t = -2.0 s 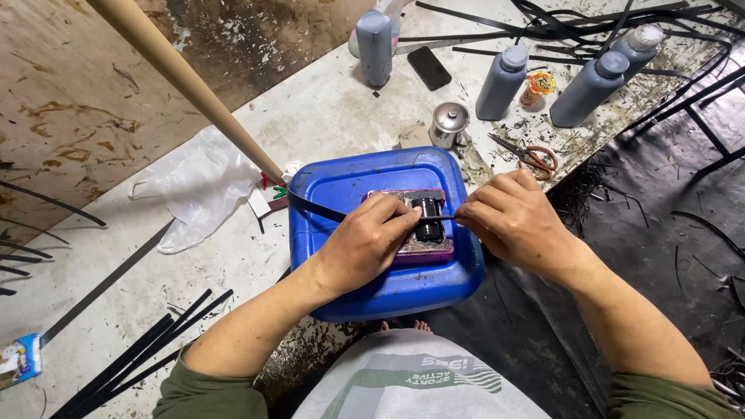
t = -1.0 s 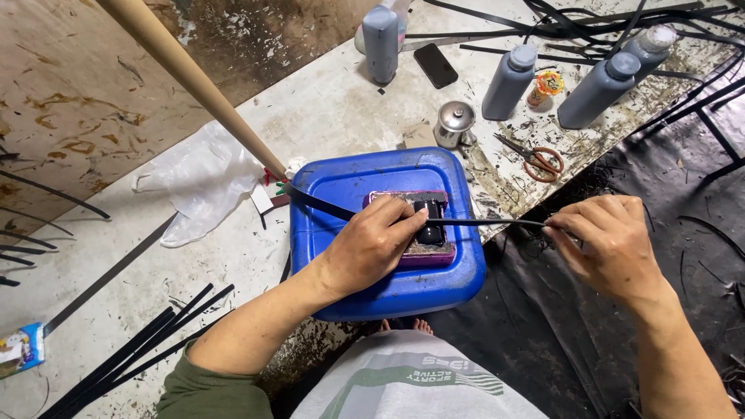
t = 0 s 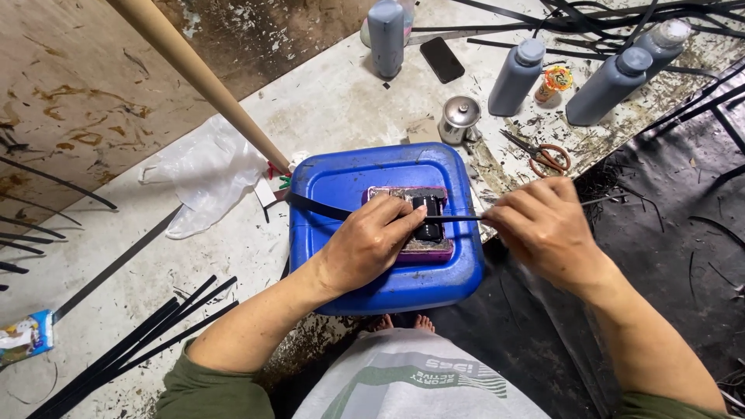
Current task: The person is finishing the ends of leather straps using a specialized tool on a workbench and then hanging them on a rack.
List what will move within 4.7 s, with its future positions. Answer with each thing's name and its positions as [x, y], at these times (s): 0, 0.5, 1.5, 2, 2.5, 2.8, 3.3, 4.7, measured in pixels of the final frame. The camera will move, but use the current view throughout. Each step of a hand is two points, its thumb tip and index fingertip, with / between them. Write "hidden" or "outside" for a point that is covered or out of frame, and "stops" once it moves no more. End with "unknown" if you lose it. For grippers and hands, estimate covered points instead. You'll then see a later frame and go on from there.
long black leather strap: [326, 211] [435, 219] [450, 214] [450, 213] [451, 217] [328, 214] [329, 215] [451, 222]
right hand: [488, 215]/[490, 216] [550, 225]/[553, 221] [525, 254]/[532, 250] [497, 250]/[503, 252] [477, 228]/[481, 219] [432, 220]/[438, 214] [429, 215]/[438, 214] [547, 232]/[552, 234]

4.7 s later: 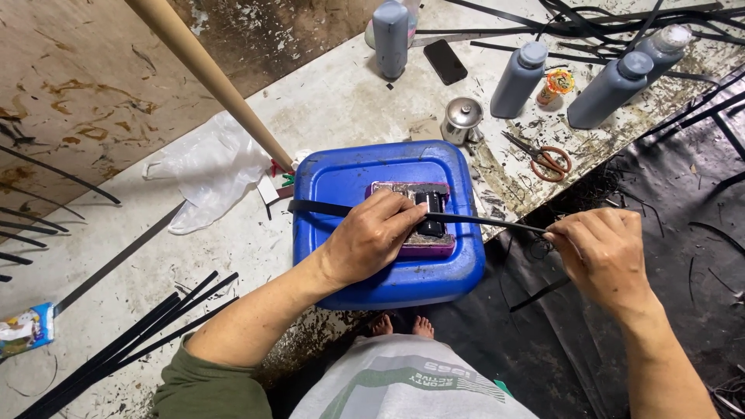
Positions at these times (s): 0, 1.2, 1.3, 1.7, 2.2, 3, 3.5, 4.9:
long black leather strap: [454, 218] [331, 210] [332, 210] [445, 216] [456, 217] [480, 213] [467, 215] [471, 218]
right hand: [548, 229]/[553, 232] [435, 210]/[441, 211] [435, 210]/[441, 212] [474, 213]/[474, 211] [529, 218]/[535, 216] [547, 245]/[553, 245] [510, 231]/[511, 221] [508, 217]/[514, 215]

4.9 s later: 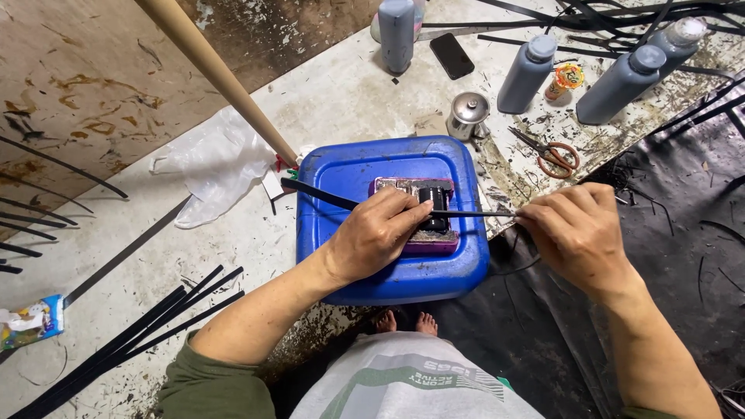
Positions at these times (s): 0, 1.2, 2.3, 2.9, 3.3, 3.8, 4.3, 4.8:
long black leather strap: [477, 214] [518, 217] [437, 210] [453, 211] [475, 209] [491, 211] [503, 208] [520, 202]
left hand: [420, 213]/[432, 204] [422, 213]/[433, 205] [423, 214]/[435, 207] [424, 214]/[432, 207] [422, 213]/[431, 206] [423, 211]/[431, 203] [422, 208]/[417, 223] [432, 207]/[428, 214]
right hand: [515, 213]/[522, 211] [561, 242]/[569, 237] [441, 207]/[444, 206] [469, 207]/[472, 208] [502, 206]/[503, 204] [521, 205]/[527, 208] [537, 203]/[542, 204] [558, 194]/[561, 195]

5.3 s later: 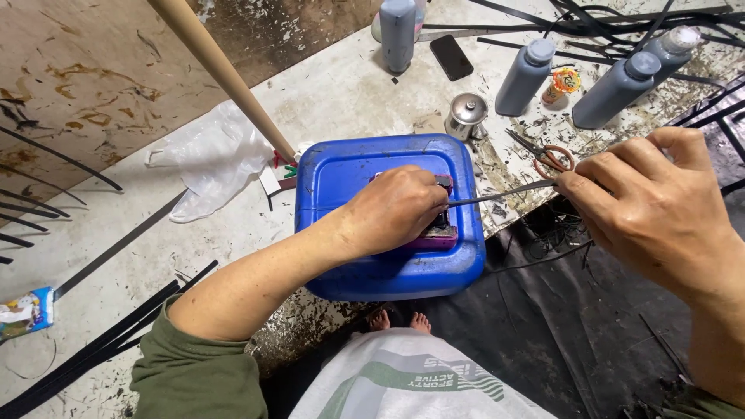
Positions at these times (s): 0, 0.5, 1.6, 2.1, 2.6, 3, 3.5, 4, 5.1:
long black leather strap: [524, 187] [520, 178] [491, 178] [505, 180] [579, 236] [516, 313] [454, 379] [388, 407] outside
left hand: [446, 204]/[427, 211] [444, 208]/[442, 207] [445, 211]/[438, 209] [459, 214]/[447, 214] [507, 268]/[503, 257] [494, 333]/[494, 326] [431, 379]/[433, 387] [367, 407]/[374, 406] outside
right hand: [556, 172]/[572, 184] [576, 151]/[571, 174] [535, 153]/[553, 198] [561, 177]/[556, 180] [630, 251]/[643, 255] [557, 331]/[556, 332] [479, 392]/[477, 393] [403, 417]/[409, 418] outside

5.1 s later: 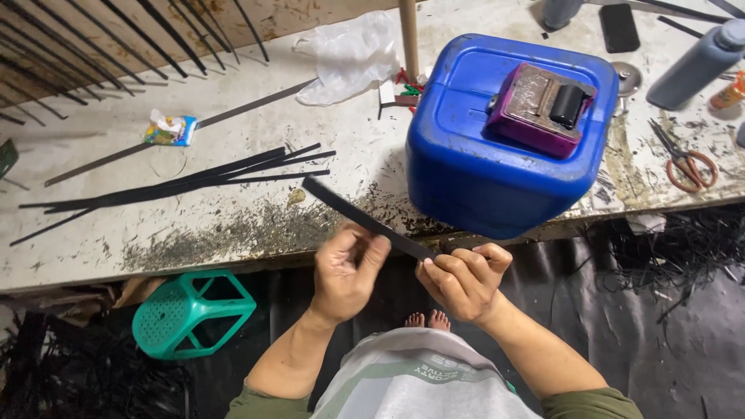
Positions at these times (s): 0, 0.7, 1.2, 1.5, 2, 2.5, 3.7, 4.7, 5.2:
long black leather strap: [410, 247] [361, 273] [299, 288] [236, 314] [131, 364] [121, 375] [121, 377] [129, 367] [168, 359]
left hand: [386, 238]/[386, 247] [338, 270]/[341, 283] [259, 291]/[265, 302] [182, 328]/[192, 335] [143, 362]/[158, 372] [79, 405]/[97, 405] [126, 394]/[135, 392] [130, 380]/[140, 377] [115, 403]/[118, 396]
right hand: [422, 262]/[426, 268] [367, 283]/[379, 281] [320, 294]/[336, 291] [267, 312]/[273, 312] [146, 364]/[149, 365] [160, 359]/[164, 355] [124, 371]/[132, 367] [165, 359]/[171, 344] [221, 330]/[213, 346]

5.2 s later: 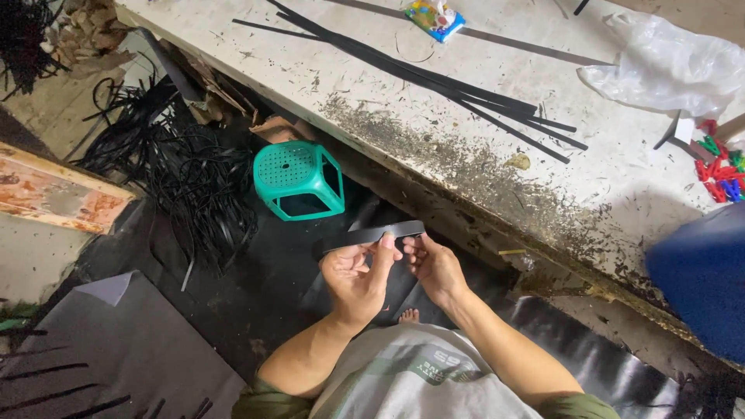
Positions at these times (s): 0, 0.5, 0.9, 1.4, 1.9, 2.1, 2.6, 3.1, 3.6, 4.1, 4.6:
long black leather strap: [402, 229] [363, 243] [365, 221] [409, 193] [432, 178] [409, 174] [316, 134] [267, 24] outside outside outside
left hand: [393, 243]/[395, 238] [291, 277]/[296, 300] [266, 271]/[264, 308] [280, 282]/[284, 309] [333, 233]/[334, 244] [335, 210]/[337, 222] [289, 135]/[293, 149] [252, 29]/[259, 45] outside outside outside
right hand: [423, 233]/[406, 241] [444, 209]/[443, 216] [464, 172]/[462, 186] [500, 122]/[502, 130] [472, 96]/[477, 93] [434, 96]/[439, 93] [351, 44]/[352, 42] outside outside outside outside

